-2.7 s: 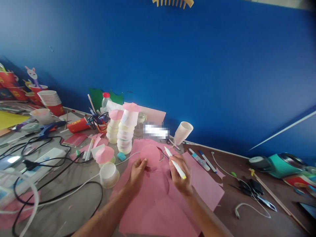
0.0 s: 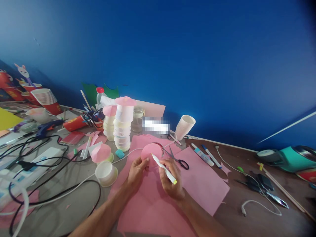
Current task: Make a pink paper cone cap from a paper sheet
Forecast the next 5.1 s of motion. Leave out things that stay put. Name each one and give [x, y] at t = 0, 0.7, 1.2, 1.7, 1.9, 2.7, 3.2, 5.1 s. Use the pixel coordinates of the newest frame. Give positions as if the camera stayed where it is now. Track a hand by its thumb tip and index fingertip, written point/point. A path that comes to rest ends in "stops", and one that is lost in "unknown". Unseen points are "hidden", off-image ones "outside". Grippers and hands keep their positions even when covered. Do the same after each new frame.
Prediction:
pink paper circle: [152, 155] [152, 156] [152, 156] [152, 155] [148, 152] stops
white pen with yellow end: [164, 169] [164, 169] [166, 168] [164, 169] [168, 168] [160, 158] [148, 166] [148, 166]
right hand: [162, 168]/[159, 164] [161, 167]/[157, 164] [162, 165]/[158, 162] [160, 166]/[155, 166] [164, 171]/[159, 163] [157, 166]/[156, 157] [152, 169]/[155, 158] [178, 168]/[176, 165]

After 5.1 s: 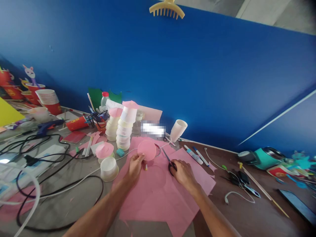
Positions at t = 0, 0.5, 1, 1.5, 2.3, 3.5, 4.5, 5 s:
black-handled scissors: [169, 162] [167, 164] [160, 171] [158, 171] stops
right hand: [173, 166]/[171, 164] [164, 167]/[161, 164] [157, 180]/[155, 176] [157, 180]/[154, 174] [158, 181]/[153, 177] stops

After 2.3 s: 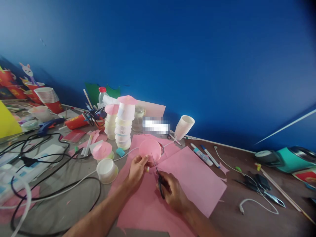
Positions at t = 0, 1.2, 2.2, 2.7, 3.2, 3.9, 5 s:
black-handled scissors: [159, 175] [159, 175] [159, 176] [160, 176] [160, 175] [160, 175] [181, 165]
right hand: [161, 184]/[154, 180] [162, 185]/[155, 176] [162, 186]/[157, 175] [162, 185]/[155, 177] [162, 184]/[156, 175] [163, 185]/[156, 177] [172, 172]/[174, 161]

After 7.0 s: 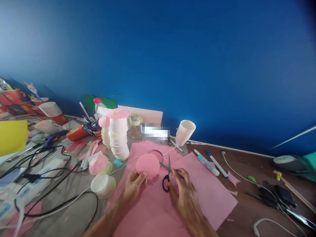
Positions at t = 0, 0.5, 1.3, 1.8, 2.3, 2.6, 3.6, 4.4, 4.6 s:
pink paper circle: [148, 166] [159, 184] [156, 185] [157, 189] [162, 182] [163, 183] [162, 183] [165, 184] [163, 186]
left hand: [149, 171]/[145, 179] [157, 185]/[155, 191] [154, 187]/[158, 189] [155, 191]/[155, 191] [156, 182]/[155, 187] [156, 181]/[154, 187] [157, 181]/[153, 187] [160, 187]/[158, 187] [158, 186]/[159, 190]
right hand: [172, 181]/[171, 169] [169, 184]/[165, 182] [161, 189]/[160, 196] [164, 192]/[164, 200] [163, 185]/[162, 193] [163, 186]/[162, 192] [164, 186]/[168, 195] [164, 186]/[162, 189] [163, 191]/[161, 189]

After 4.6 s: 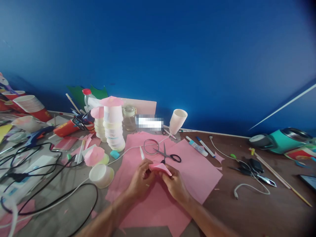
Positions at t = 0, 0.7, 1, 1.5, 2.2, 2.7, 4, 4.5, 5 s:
pink paper circle: [160, 169] [159, 180] [160, 182] [159, 178] [158, 171] [158, 172] [153, 172] [151, 175] [149, 174]
left hand: [155, 169]/[157, 173] [149, 173]/[157, 173] [151, 174]/[159, 175] [150, 168]/[156, 168] [158, 169]/[155, 175] [158, 170]/[152, 175] [154, 169]/[146, 172] [149, 170]/[145, 169] unknown
right hand: [160, 172]/[158, 172] [164, 166]/[159, 163] [163, 175]/[159, 163] [161, 175]/[160, 162] [161, 171]/[161, 165] [163, 168]/[164, 175] [168, 163]/[168, 160] [164, 164]/[165, 157] [166, 164]/[167, 156]

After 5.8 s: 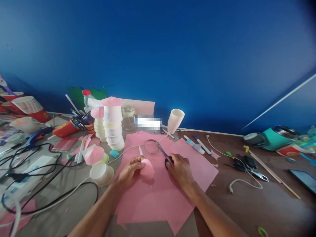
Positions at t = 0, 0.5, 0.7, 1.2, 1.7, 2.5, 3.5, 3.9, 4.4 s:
pink paper circle: [147, 170] [146, 168] [146, 167] [146, 167] [147, 169] [147, 172] [148, 175] stops
black-handled scissors: [166, 157] [166, 157] [161, 162] [161, 172] [162, 173] [163, 174] [166, 175] stops
left hand: [145, 165]/[142, 162] [145, 163]/[141, 162] [144, 162]/[140, 163] [145, 162]/[140, 164] [147, 164]/[143, 164] [148, 166]/[145, 164] [150, 169]/[146, 168] [150, 171]/[145, 171] [150, 172]/[144, 172]
right hand: [170, 161]/[168, 158] [165, 161]/[164, 158] [161, 167]/[157, 164] [158, 179]/[156, 175] [158, 178]/[158, 177] [161, 179]/[159, 180] [166, 181]/[163, 184] [167, 182]/[164, 185] [167, 184]/[164, 186]

